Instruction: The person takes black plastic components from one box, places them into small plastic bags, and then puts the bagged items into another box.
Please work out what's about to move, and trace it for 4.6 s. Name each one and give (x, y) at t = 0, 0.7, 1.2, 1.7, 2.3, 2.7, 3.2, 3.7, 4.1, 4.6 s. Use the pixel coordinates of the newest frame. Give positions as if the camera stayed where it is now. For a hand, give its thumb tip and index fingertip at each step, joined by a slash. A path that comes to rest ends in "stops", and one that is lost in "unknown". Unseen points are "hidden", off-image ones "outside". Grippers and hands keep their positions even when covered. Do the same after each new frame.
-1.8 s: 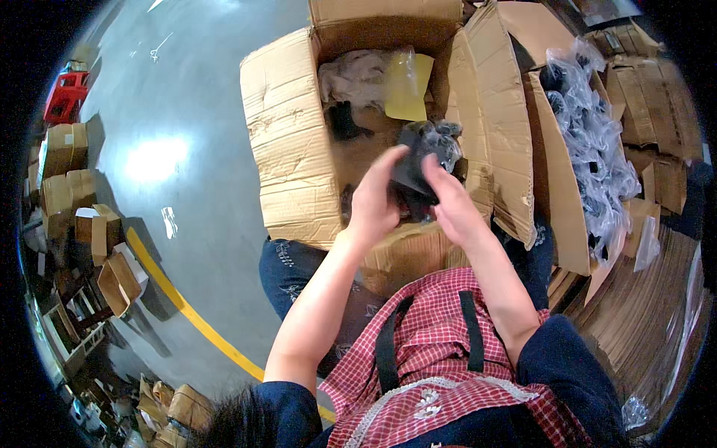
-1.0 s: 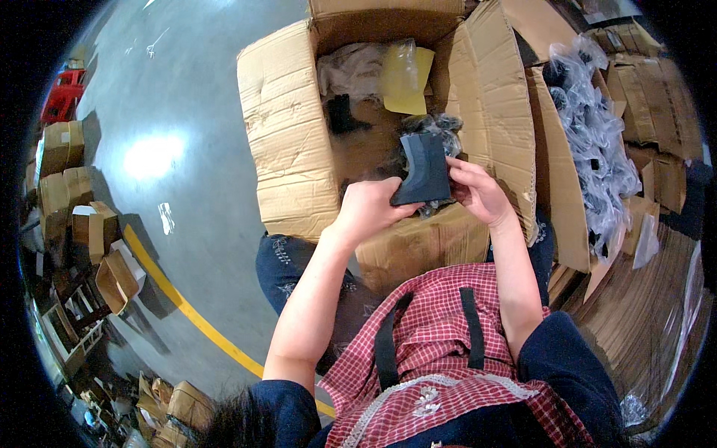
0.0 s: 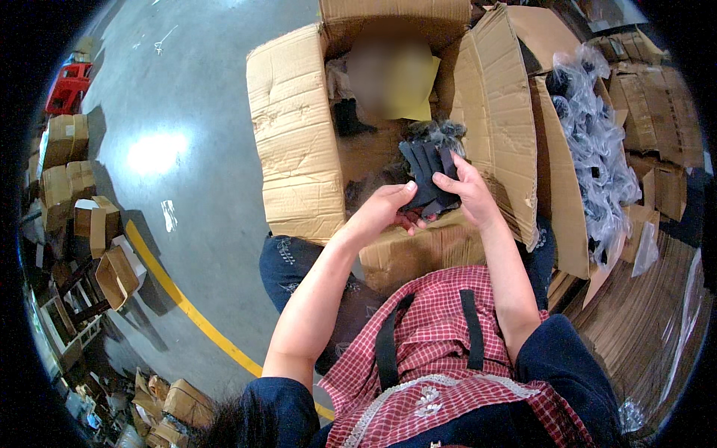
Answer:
stack of black plastic components: (429, 176) (356, 139) (338, 135) (383, 221) (333, 277) (397, 264) (368, 240) (335, 272) (355, 323) (344, 321)
yellow-backed sticker sheet: (418, 92) (418, 92) (417, 103) (504, 260) (468, 370) (474, 345) (433, 262) (436, 314) (467, 436) (458, 443)
left hand: (416, 182)/(430, 200) (369, 163)/(370, 164) (354, 152)/(363, 155) (384, 243)/(401, 229) (384, 291)/(378, 277) (421, 280)/(422, 280) (383, 245)/(388, 247) (368, 281)/(366, 273) (394, 339)/(379, 327) (389, 338)/(375, 324)
right hand: (436, 175)/(431, 150) (430, 124)/(431, 115) (425, 110)/(426, 96) (484, 252)/(505, 233) (447, 360)/(447, 341) (473, 284)/(467, 252) (429, 227)/(448, 198) (425, 256)/(424, 235) (441, 376)/(438, 357) (454, 360)/(462, 359)

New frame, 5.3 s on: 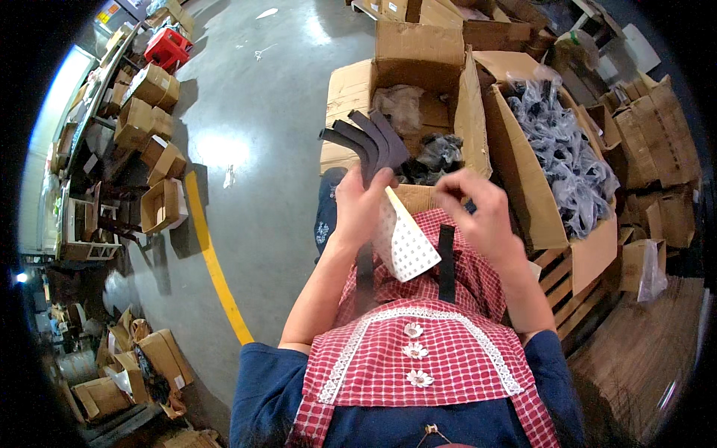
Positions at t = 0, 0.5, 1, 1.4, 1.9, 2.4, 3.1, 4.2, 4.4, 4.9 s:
stack of black plastic components: (371, 142) (391, 160) (403, 164) (401, 163) (332, 134) (346, 140) (413, 168) (427, 189) (427, 190) (428, 195)
yellow-backed sticker sheet: (401, 239) (409, 263) (410, 271) (411, 270) (385, 223) (388, 227) (395, 268) (398, 273) stops
left hand: (385, 172)/(383, 166) (409, 194)/(400, 187) (419, 203)/(413, 184) (412, 197)/(405, 188) (354, 158)/(344, 153) (365, 162)/(360, 160) (415, 207)/(406, 187) (421, 200)/(424, 195) (422, 206)/(418, 198) (427, 213)/(418, 205)
right hand: (442, 196)/(445, 188) (435, 171)/(446, 170) (434, 175)/(430, 161) (434, 164)/(433, 147) (415, 228)/(419, 213) (421, 223)/(422, 216) (437, 181)/(437, 172) (433, 168)/(450, 112) (443, 166)/(452, 119) (443, 187)/(429, 168)

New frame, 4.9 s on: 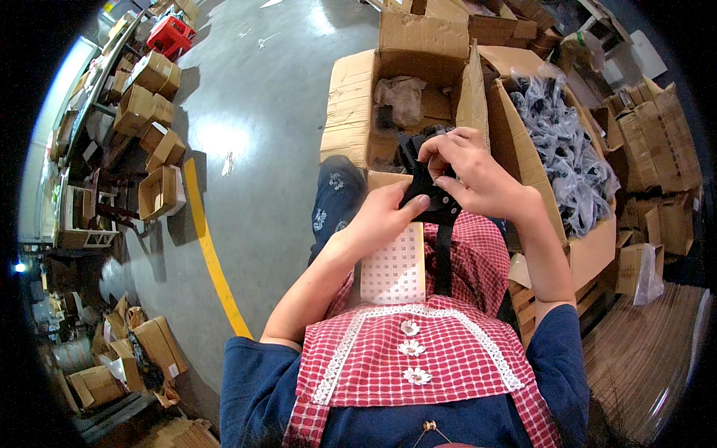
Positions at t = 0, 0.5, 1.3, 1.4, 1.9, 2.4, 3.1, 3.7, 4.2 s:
stack of black plastic components: (426, 184) (426, 182) (425, 181) (428, 184) (433, 187) (441, 187) (445, 197) (439, 200) (442, 203)
yellow-backed sticker sheet: (393, 264) (393, 266) (402, 272) stops
left hand: (424, 202)/(416, 194) (421, 199)/(418, 192) (420, 192)/(428, 182) (418, 198)/(425, 187) (420, 198)/(434, 189) (424, 203)/(417, 229) (427, 215)/(421, 215) (435, 222)/(425, 223) (439, 225)/(422, 230)
right hand: (441, 176)/(428, 157) (442, 149)/(463, 103) (446, 183)/(471, 139) (443, 184)/(467, 139) (451, 184)/(471, 145) (463, 183)/(494, 144) (468, 182)/(495, 149) (457, 199)/(463, 195) (458, 181)/(461, 167)

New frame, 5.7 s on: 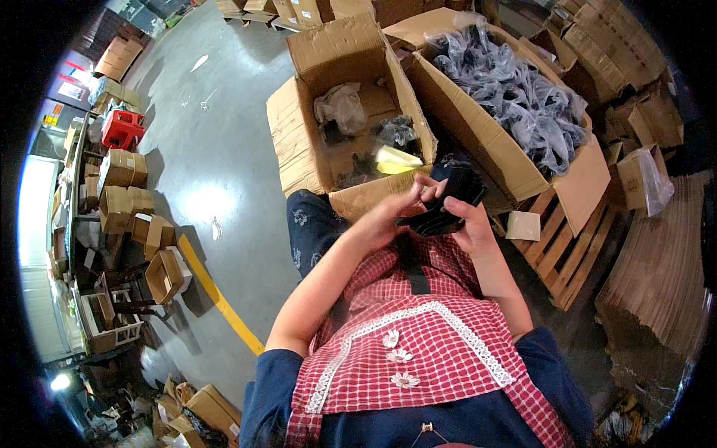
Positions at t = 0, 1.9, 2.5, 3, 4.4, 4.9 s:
stack of black plastic components: (448, 202) (417, 207) (418, 223) (412, 224) (391, 208) (402, 210)
left hand: (413, 188)/(427, 193) (389, 202)/(396, 187) (401, 242)/(403, 206) (393, 204)/(411, 205) (393, 206)/(406, 212) (393, 234)/(398, 199)
right hand: (447, 203)/(438, 193) (447, 187)/(444, 186) (442, 197)/(441, 184) (427, 188)/(416, 175) (393, 259)/(378, 245) (400, 226)/(385, 186)

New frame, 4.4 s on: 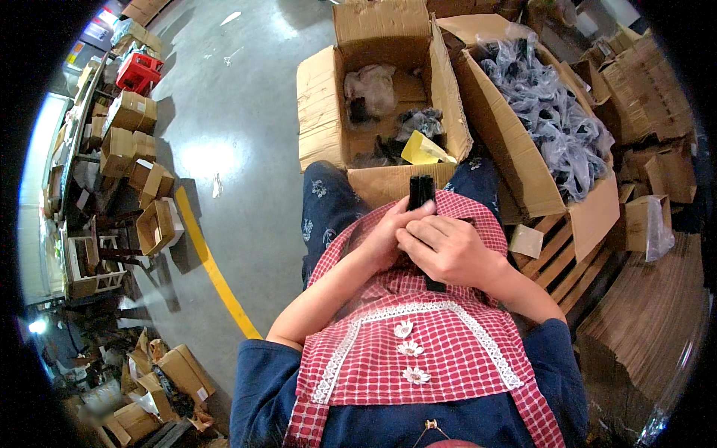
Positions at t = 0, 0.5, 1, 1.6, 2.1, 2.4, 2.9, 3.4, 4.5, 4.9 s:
stack of black plastic components: (421, 197) (424, 200) (417, 176) (429, 146) (472, 138) (454, 187) (433, 230) (444, 234) (576, 131) (552, 55)
clear plastic bag: (376, 92) (376, 92) (376, 92) (393, 101) (449, 165) (443, 190) (431, 233) (445, 234) (587, 124) (561, 55)
left hand: (420, 196)/(430, 204) (412, 223)/(421, 189) (412, 168)/(410, 185) (391, 120)/(383, 122) (426, 172)/(421, 178) (415, 175)/(418, 184) (405, 232)/(413, 222) (374, 259)/(377, 261) (355, 185)/(353, 173) (353, 198)/(349, 192)
right hand: (418, 250)/(405, 233) (420, 217)/(412, 173) (429, 188)/(430, 178) (444, 156)/(451, 152) (488, 152)/(500, 147) (471, 198)/(482, 185) (433, 233)/(437, 214) (479, 248)/(481, 223) (591, 126)/(593, 119) (568, 68)/(567, 64)

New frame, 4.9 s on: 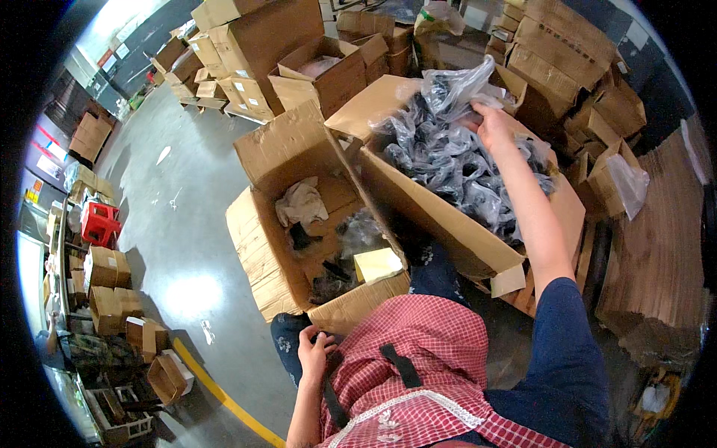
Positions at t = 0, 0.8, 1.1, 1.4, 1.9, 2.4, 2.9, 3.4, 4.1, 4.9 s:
stack of black plastic components: (450, 96) (419, 118) hidden hidden hidden hidden hidden hidden hidden hidden
clear plastic bag: (459, 90) (416, 113) hidden hidden hidden hidden hidden hidden hidden hidden
bagged bundle of black components: hidden hidden hidden hidden hidden hidden (333, 279) (299, 287) (309, 314) (372, 300)
left hand: (322, 334)/(317, 327) (329, 324)/(320, 314) (334, 317)/(328, 310) (333, 312)/(325, 304) (334, 317)/(330, 310) (318, 311)/(301, 297) (306, 303)/(306, 300) (288, 296)/(304, 292) (308, 320)/(322, 305) (356, 316)/(359, 317)
right hand: (472, 102)/(470, 96) (436, 138)/(437, 120) (327, 255)/(317, 254) (352, 292)/(339, 286) (356, 289)/(345, 281) (326, 302)/(326, 299) (339, 268)/(333, 269) (313, 323)/(306, 323) (326, 303)/(302, 282) (380, 284)/(366, 294)

